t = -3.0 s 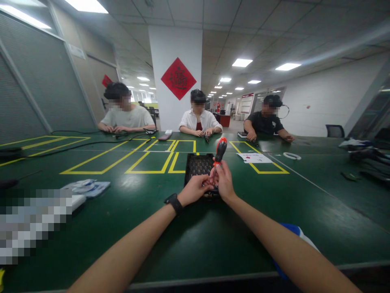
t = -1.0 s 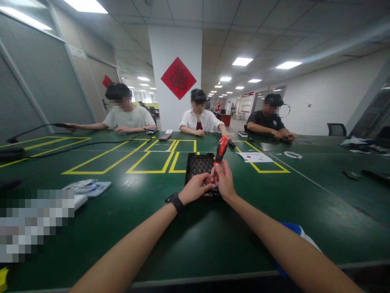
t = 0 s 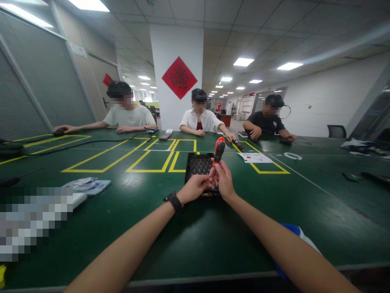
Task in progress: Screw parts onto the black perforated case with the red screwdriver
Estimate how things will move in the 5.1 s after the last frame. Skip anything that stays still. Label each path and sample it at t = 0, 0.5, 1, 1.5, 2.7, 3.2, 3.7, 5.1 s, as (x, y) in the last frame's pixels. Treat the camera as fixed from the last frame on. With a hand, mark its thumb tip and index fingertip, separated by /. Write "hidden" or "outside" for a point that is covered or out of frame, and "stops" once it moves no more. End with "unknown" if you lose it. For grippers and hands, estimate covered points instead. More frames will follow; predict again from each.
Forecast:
red and black screwdriver: (217, 160) (216, 159) (216, 158) (217, 158) (177, 163) (179, 164) stops
black perforated case: (202, 173) (202, 173) (202, 173) (202, 173) (203, 177) (207, 177) (270, 167) (295, 186)
small brass-colored metal part: hidden hidden hidden hidden (200, 194) (210, 192) (295, 190) hidden
left hand: (212, 185)/(215, 187) (214, 186)/(214, 186) (214, 186)/(211, 185) (215, 185)/(212, 185) (176, 173)/(176, 179) (180, 173)/(177, 180) stops
right hand: (218, 164)/(214, 160) (217, 164)/(214, 161) (217, 164)/(217, 159) (216, 164)/(215, 160) (220, 170)/(220, 170) (219, 168)/(219, 167) (289, 165)/(290, 168) (312, 207)/(319, 213)

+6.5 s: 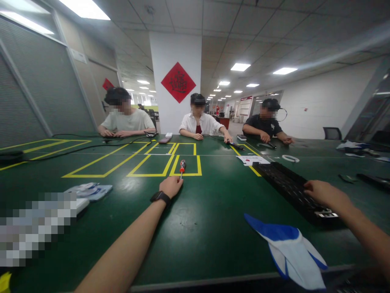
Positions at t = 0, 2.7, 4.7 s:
black perforated case: hidden (285, 188) (264, 181)
small brass-colored metal part: (327, 214) (327, 214) (264, 180)

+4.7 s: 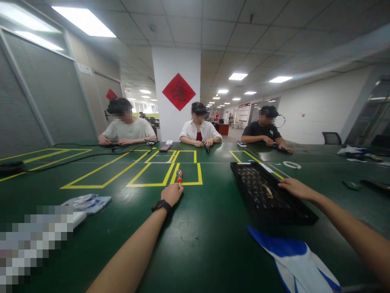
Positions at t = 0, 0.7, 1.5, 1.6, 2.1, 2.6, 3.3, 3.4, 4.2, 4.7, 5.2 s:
red and black screwdriver: (180, 178) (178, 166) (226, 183) (225, 185) stops
black perforated case: (266, 190) (203, 191) (203, 190) stops
small brass-colored metal part: (267, 191) (207, 191) (207, 191) (207, 191) (202, 194) (196, 199) (197, 207) stops
left hand: (183, 186)/(180, 192) (182, 178)/(180, 185) (190, 181)/(190, 178) (188, 184)/(188, 178) (185, 188)/(189, 180) (185, 185)/(189, 179) (186, 188)/(191, 183) (186, 188)/(191, 184) (187, 187)/(192, 187) stops
right hand: (273, 183)/(275, 190) (219, 183)/(220, 188) (223, 181)/(226, 187) (223, 184)/(228, 189) (202, 190)/(208, 185) (200, 205)/(200, 198) (201, 207)/(200, 206) stops

